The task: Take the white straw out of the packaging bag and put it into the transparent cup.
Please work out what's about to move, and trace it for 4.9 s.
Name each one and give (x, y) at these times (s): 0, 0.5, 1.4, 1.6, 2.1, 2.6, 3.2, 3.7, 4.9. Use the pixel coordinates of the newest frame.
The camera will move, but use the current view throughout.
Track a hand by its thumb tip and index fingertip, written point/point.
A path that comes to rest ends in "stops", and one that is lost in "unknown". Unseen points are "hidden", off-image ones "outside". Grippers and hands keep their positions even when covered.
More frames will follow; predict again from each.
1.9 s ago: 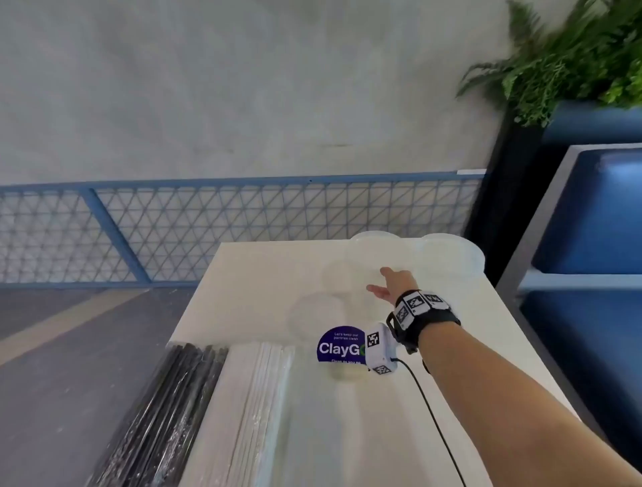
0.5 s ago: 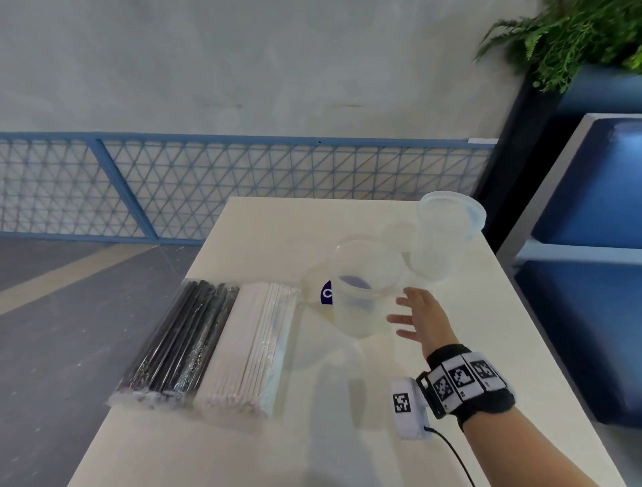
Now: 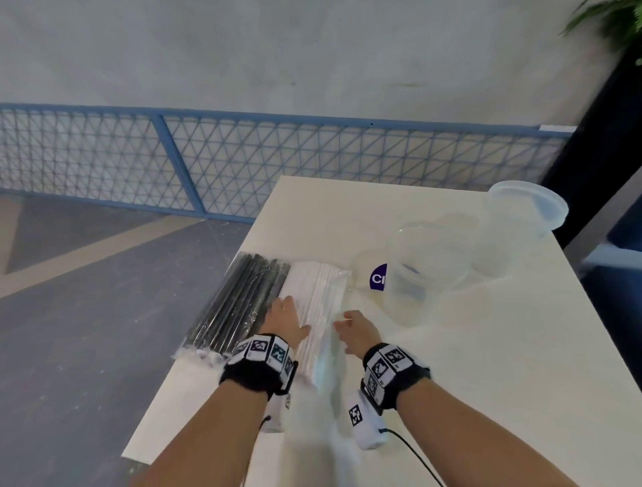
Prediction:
clear bag of white straws: (313, 316) (315, 307) (324, 307) (329, 311) (358, 320) (364, 320) (371, 310) (371, 308) (367, 304)
left hand: (307, 323)/(289, 295) (318, 304)/(293, 287) (325, 313)/(324, 286) (344, 319)/(327, 281) (369, 311)/(354, 286) (369, 314)/(361, 290) (379, 321)/(373, 293) (380, 327)/(372, 287) (367, 320)/(363, 296)
right hand: (334, 322)/(342, 316) (317, 309)/(325, 309) (336, 312)/(357, 274) (336, 311)/(355, 273) (400, 272)/(402, 272) (411, 268)/(412, 260) (397, 239)/(388, 218) (385, 299)/(372, 248) (382, 249)/(383, 228)

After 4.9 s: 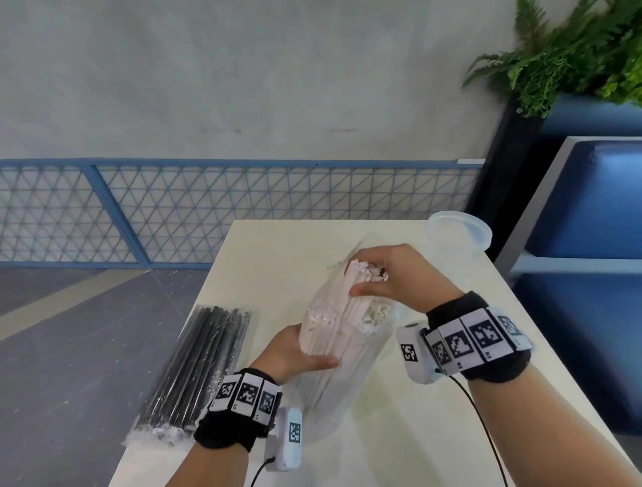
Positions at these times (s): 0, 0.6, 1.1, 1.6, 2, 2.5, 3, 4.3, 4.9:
clear bag of white straws: (336, 343) (328, 339) (331, 337) (329, 337) (325, 334) (325, 334) (299, 322) (316, 323) (309, 321)
bunch of white straws: (359, 291) (364, 282) (387, 267) (391, 257) (426, 228) (434, 225) (505, 207) (435, 282) (435, 282)
left hand: (339, 362)/(331, 337) (344, 353)/(335, 326) (344, 350)/(334, 327) (344, 346)/(332, 328) (333, 339)/(321, 327) (331, 338)/(321, 326) (300, 318)/(287, 316) (322, 333)/(307, 313) (328, 331)/(300, 301)
right hand: (345, 291)/(343, 270) (342, 264)/(346, 266) (350, 247)/(354, 244) (338, 258)/(346, 259) (374, 216)/(375, 226) (369, 233)/(367, 240) (441, 203)/(436, 212) (326, 264)/(347, 250) (338, 287)/(333, 263)

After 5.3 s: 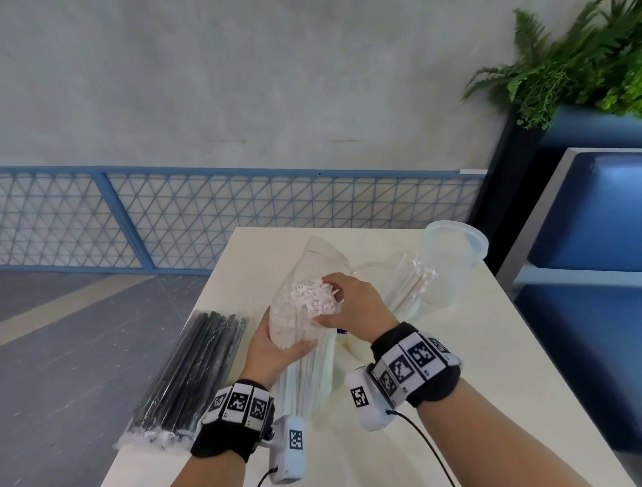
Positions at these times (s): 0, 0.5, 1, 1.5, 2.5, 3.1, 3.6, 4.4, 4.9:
bunch of white straws: hidden hidden (324, 293) (331, 291) (363, 241) (392, 237) (435, 229) (394, 279) (388, 281)
left hand: (318, 344)/(294, 310) (319, 340)/(293, 303) (318, 338)/(293, 304) (317, 338)/(294, 305) (314, 337)/(292, 309) (310, 333)/(290, 308) (295, 321)/(272, 304) (308, 327)/(289, 307) (315, 330)/(297, 309)
right hand: (311, 316)/(321, 276) (304, 323)/(326, 305) (309, 294)/(322, 291) (313, 297)/(324, 272) (343, 237)/(342, 245) (356, 243)/(359, 245) (397, 231)/(397, 233) (390, 249)/(403, 243) (384, 277)/(384, 271)

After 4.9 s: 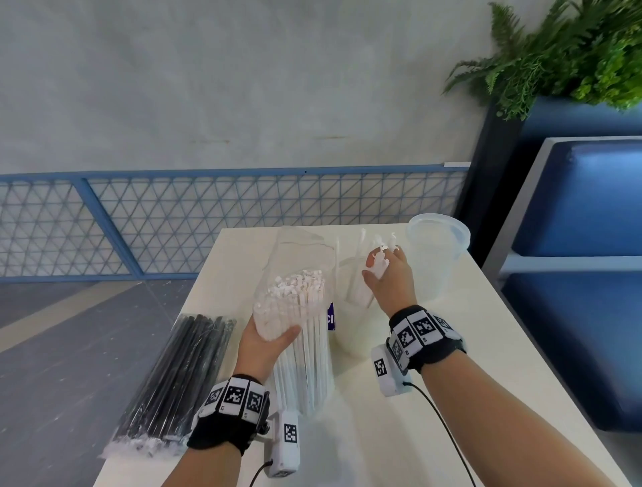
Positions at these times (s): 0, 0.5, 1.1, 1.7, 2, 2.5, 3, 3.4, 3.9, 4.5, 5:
bunch of white straws: hidden hidden hidden (320, 307) (329, 285) (335, 279) (337, 265) (371, 238) (394, 254) (396, 240) (370, 265)
left hand: (300, 328)/(282, 307) (300, 328)/(283, 305) (305, 340)/(286, 311) (309, 335)/(286, 304) (308, 333)/(288, 304) (301, 331)/(283, 305) (307, 330)/(286, 301) (303, 331)/(283, 308) (296, 327)/(274, 304) stops
right hand: (367, 272)/(367, 266) (319, 257)/(321, 245) (304, 318)/(311, 274) (306, 313)/(319, 307) (311, 273)/(317, 280) (307, 289)/(314, 288) (304, 285)/(313, 271) (345, 232)/(348, 237) (388, 231)/(397, 228) (382, 217)/(397, 211) (363, 244)/(366, 232)

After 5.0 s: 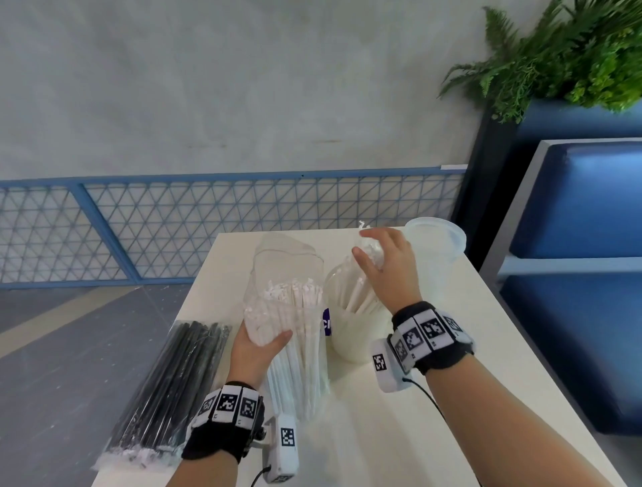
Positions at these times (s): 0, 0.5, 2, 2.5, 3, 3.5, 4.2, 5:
clear bag of white straws: (288, 327) (291, 328) (286, 336) (288, 341) (290, 333) (291, 330) (290, 331) (287, 321)
bunch of white straws: hidden hidden (301, 308) (310, 318) (333, 289) (338, 292) (346, 278) (416, 244)
left hand: (292, 332)/(271, 313) (295, 332)/(273, 313) (294, 342)/(279, 313) (304, 340)/(286, 311) (303, 336)/(289, 320) (299, 334)/(287, 314) (301, 334)/(285, 316) (289, 322)/(273, 309)
right hand: (357, 250)/(360, 237) (343, 304)/(390, 246) (296, 311)/(301, 283) (289, 323)/(300, 308) (320, 260)/(321, 270) (325, 280)/(329, 277) (331, 259)/(330, 266) (430, 208)/(432, 211)

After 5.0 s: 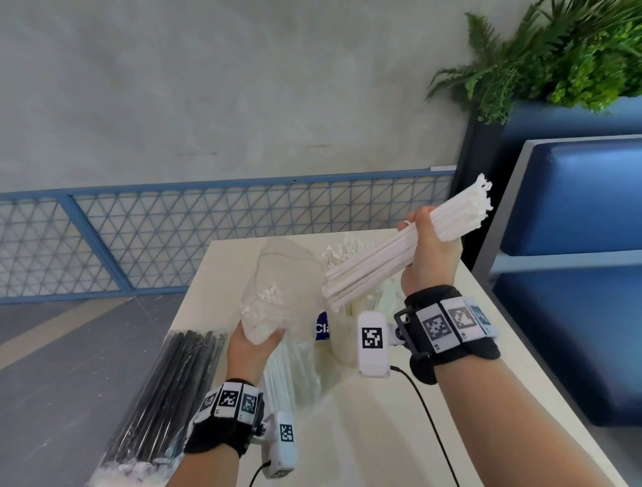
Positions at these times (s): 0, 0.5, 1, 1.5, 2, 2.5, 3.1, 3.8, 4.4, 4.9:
clear bag of white straws: (282, 326) (288, 328) (288, 327) (286, 326) (290, 327) (287, 341) (285, 349) (290, 340) (289, 340) (284, 334)
bunch of white straws: (406, 246) (370, 267) (355, 281) (358, 284) hidden hidden hidden hidden hidden hidden
bunch of white straws: hidden hidden hidden hidden hidden hidden (299, 325) (327, 292) (327, 288) (374, 267)
left hand: (284, 328)/(268, 315) (290, 328)/(272, 318) (291, 328)/(275, 317) (289, 327)/(274, 317) (293, 332)/(279, 319) (296, 350)/(292, 329) (302, 353)/(296, 331) (308, 359)/(302, 344) (312, 355)/(306, 339) (295, 342)/(293, 338)
right hand: (419, 210)/(421, 213) (361, 234)/(380, 208) (345, 266)/(350, 250) (352, 293)/(351, 267) (328, 269)/(326, 260) (285, 335)/(284, 307) (280, 333)/(283, 325) (320, 252)/(323, 259) (299, 294)/(313, 274) (366, 242)/(369, 243)

